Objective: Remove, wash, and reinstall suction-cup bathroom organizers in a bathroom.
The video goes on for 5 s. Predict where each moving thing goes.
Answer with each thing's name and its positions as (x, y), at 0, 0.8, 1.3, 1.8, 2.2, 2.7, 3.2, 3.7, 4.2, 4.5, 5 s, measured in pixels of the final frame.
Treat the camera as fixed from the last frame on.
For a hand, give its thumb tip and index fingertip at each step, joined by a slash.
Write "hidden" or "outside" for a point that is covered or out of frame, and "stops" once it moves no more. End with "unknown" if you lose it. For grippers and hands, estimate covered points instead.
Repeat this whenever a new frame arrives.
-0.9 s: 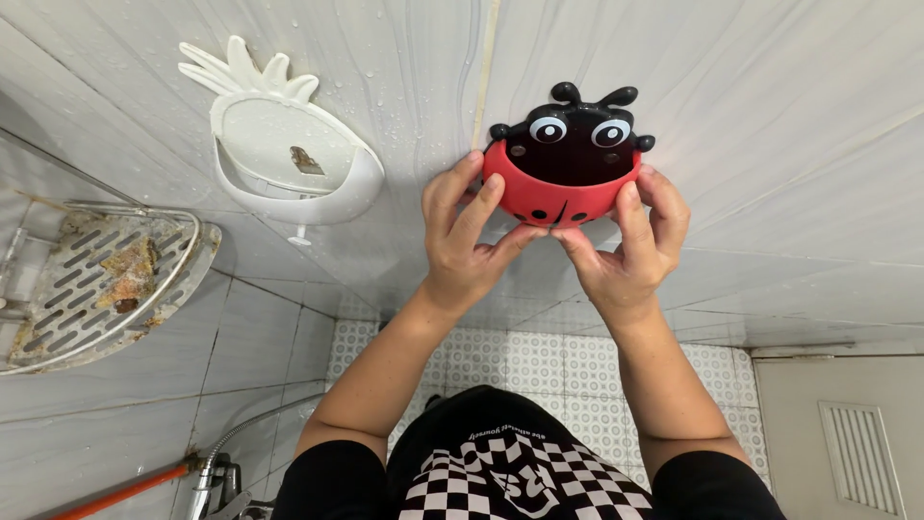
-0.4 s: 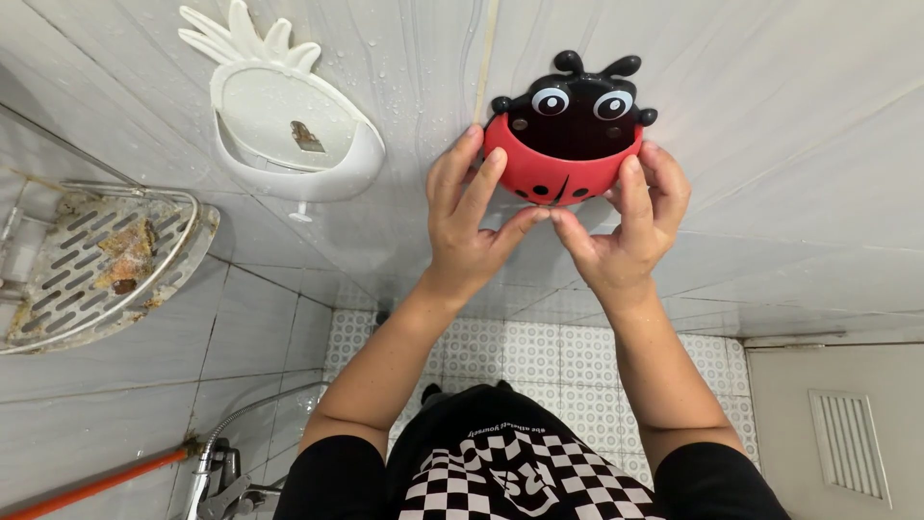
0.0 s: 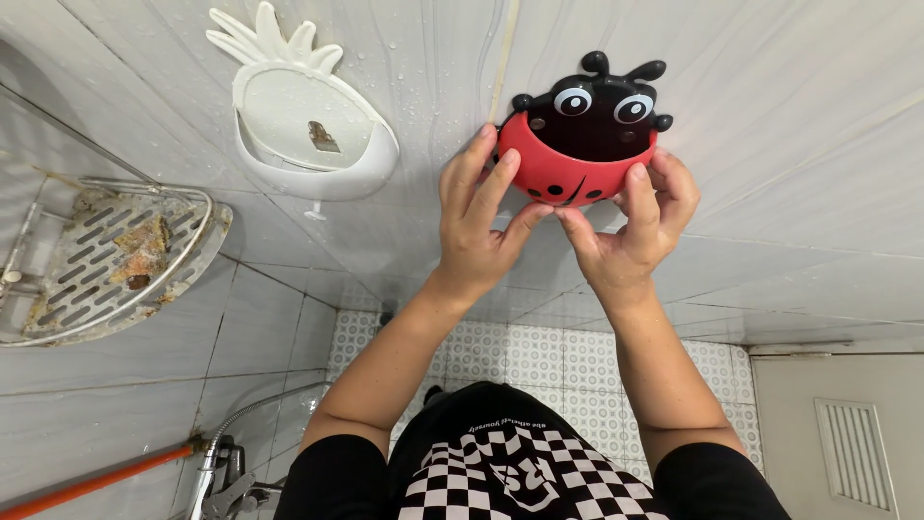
left hand: (551, 207)/(515, 152) (549, 213)/(512, 165) (553, 223)/(501, 165) (540, 215)/(519, 181) (539, 210)/(518, 183) (548, 212)/(506, 180) (509, 282)/(488, 260) (380, 256)/(312, 234) (334, 215)/(240, 129) (311, 212)/(237, 119) (318, 197)/(240, 130)
right hand: (553, 205)/(635, 167) (565, 211)/(629, 182) (561, 223)/(648, 191) (569, 212)/(616, 194) (572, 211)/(615, 196) (572, 219)/(627, 207) (571, 251)/(589, 238) (462, 280)/(464, 255) (359, 203)/(390, 136) (357, 202)/(393, 127) (344, 200)/(382, 131)

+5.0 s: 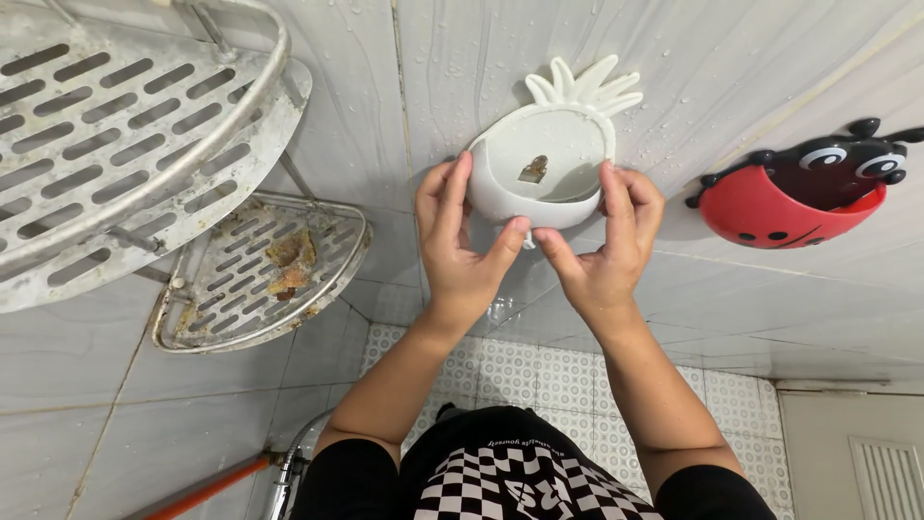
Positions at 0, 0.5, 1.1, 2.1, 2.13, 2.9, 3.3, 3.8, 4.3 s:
white pineapple organizer back plate: (549, 147) (550, 135) (551, 153) (532, 303) (535, 307) (588, 404) (550, 453) (461, 505) outside
white organizer front cup: (531, 209) (532, 203) (533, 218) (543, 350) (547, 354) (608, 413) (566, 440) outside outside
left hand: (525, 224)/(464, 157) (516, 216)/(465, 156) (514, 227)/(462, 167) (476, 338)/(507, 301) (481, 344)/(510, 306) (595, 465)/(564, 386) (580, 494)/(527, 416) (475, 513)/(478, 484) outside
right hand: (532, 227)/(605, 167) (535, 224)/(603, 173) (541, 236)/(604, 189) (552, 386)/(581, 304) (551, 393)/(582, 310) (594, 446)/(589, 384) (564, 426)/(541, 383) (498, 478)/(470, 476) outside

